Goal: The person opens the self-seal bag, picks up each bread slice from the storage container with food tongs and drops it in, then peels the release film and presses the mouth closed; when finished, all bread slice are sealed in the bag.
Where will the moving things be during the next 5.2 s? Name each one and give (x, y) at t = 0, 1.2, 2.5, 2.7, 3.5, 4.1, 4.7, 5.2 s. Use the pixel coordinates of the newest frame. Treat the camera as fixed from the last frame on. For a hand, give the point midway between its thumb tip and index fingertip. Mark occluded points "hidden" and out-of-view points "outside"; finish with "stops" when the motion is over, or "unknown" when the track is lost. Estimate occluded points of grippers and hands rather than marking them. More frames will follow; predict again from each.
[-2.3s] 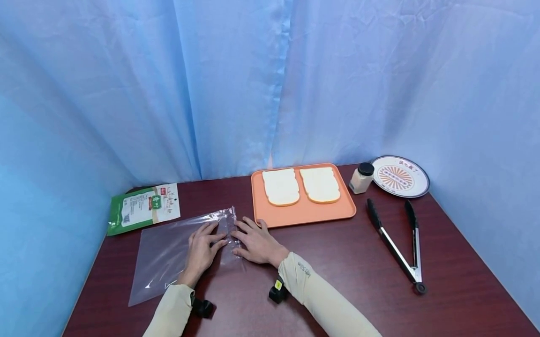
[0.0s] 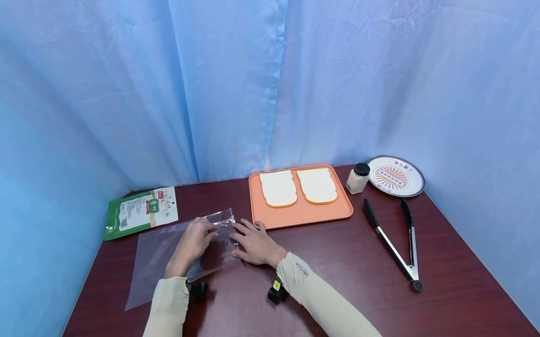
right hand: (235, 243) (235, 241) (279, 224) (295, 224) (359, 221) (392, 227) (400, 232) (401, 233)

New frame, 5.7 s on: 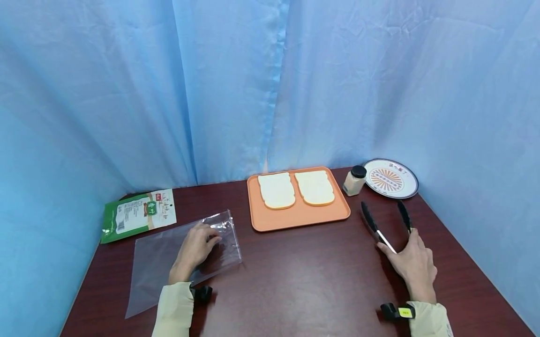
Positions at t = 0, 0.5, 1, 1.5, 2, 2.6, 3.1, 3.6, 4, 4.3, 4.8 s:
black-tipped metal food tongs: (397, 243) (403, 245) (398, 242) (376, 240) (358, 238) (342, 230) (334, 223) (336, 223) (338, 222) (341, 222) (346, 226)
right hand: (399, 234) (405, 235) (399, 234) (376, 232) (358, 229) (342, 222) (335, 218) (337, 217) (339, 218) (341, 218) (346, 220)

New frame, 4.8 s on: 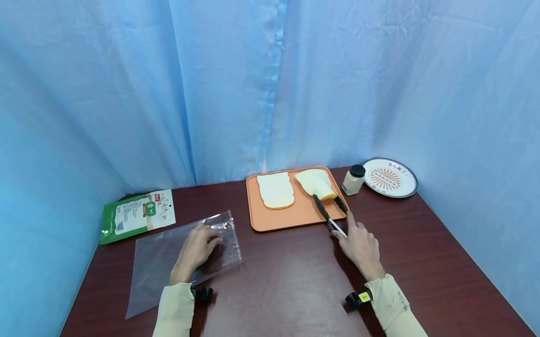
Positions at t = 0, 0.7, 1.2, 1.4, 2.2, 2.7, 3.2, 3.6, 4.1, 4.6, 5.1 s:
black-tipped metal food tongs: (345, 226) (346, 231) (332, 241) (326, 244) (308, 253) (302, 253) (300, 254) (297, 252) (295, 250) (292, 249) (287, 248)
white bread slice: (316, 184) (307, 191) (282, 209) (274, 215) (254, 236) (247, 244) (245, 246) (243, 247) (241, 246) (239, 246) (234, 247)
right hand: (345, 220) (348, 229) (334, 240) (328, 243) (312, 251) (305, 252) (303, 252) (301, 249) (298, 248) (296, 248) (292, 247)

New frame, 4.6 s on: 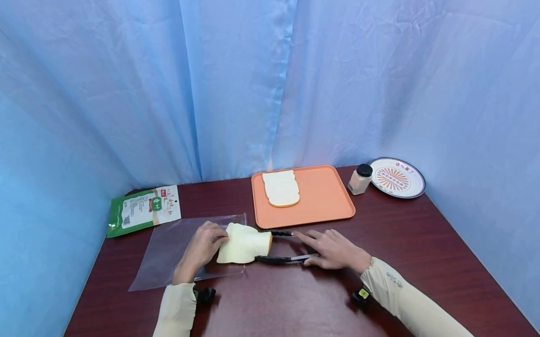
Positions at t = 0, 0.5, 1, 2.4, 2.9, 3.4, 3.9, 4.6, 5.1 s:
black-tipped metal food tongs: (297, 248) (292, 247) (288, 247) (281, 247) (277, 245) (274, 245) stops
white bread slice: (244, 243) (239, 244) (235, 245) (228, 248) (225, 246) (223, 245) stops
right hand: (301, 247) (296, 246) (292, 246) (285, 247) (282, 245) (279, 244) stops

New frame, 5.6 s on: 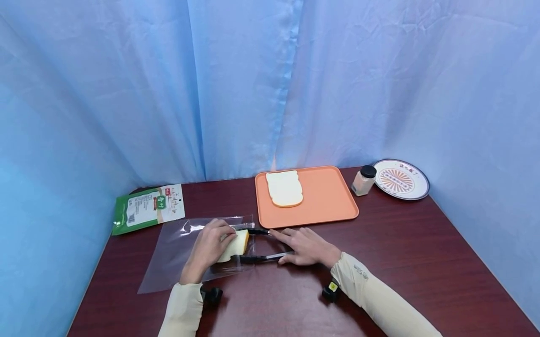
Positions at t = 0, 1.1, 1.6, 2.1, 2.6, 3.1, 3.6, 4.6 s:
black-tipped metal food tongs: (273, 245) (269, 247) (266, 245) (262, 245) (259, 244) stops
white bread slice: (222, 245) (218, 249) (215, 247) (211, 247) (207, 247) (207, 246) (206, 242) (203, 247)
right hand: (277, 244) (274, 246) (271, 245) (268, 245) (265, 245) stops

